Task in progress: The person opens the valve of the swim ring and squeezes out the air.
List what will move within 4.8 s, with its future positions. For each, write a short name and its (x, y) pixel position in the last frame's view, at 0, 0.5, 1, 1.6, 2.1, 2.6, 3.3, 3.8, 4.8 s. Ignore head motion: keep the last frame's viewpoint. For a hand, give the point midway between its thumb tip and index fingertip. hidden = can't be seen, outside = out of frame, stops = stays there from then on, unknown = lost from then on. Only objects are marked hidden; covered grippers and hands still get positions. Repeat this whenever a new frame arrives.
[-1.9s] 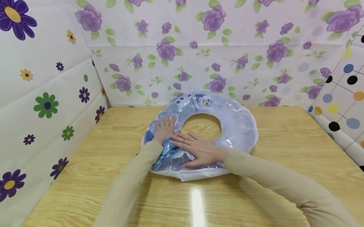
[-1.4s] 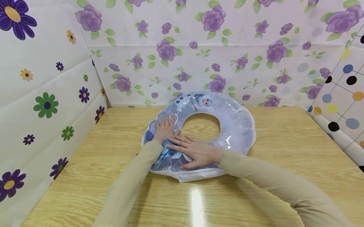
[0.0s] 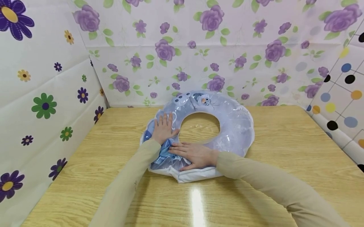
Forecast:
right hand: (173, 159) (174, 157) (174, 155) (174, 152) (174, 152) (174, 152) (173, 152) (170, 151) (191, 152)

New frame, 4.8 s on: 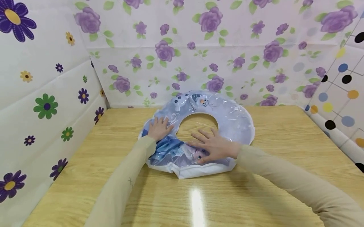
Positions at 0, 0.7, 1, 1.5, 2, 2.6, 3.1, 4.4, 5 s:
left hand: (169, 121) (174, 121) (175, 123) (177, 132) stops
right hand: (190, 151) (188, 146) (188, 142) (190, 138) (210, 122) (208, 120) (204, 132) (202, 136) (202, 137)

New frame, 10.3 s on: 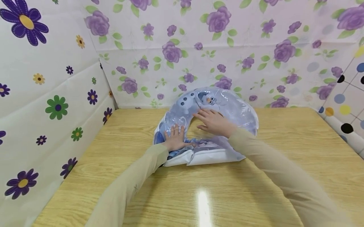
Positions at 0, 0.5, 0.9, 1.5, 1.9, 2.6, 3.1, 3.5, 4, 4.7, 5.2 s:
right hand: (194, 121) (184, 124) (180, 120) (180, 117) (182, 119) stops

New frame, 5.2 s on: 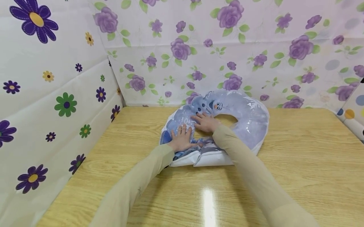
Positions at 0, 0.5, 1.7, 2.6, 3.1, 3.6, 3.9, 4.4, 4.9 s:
right hand: (190, 120) (198, 109) (204, 112) stops

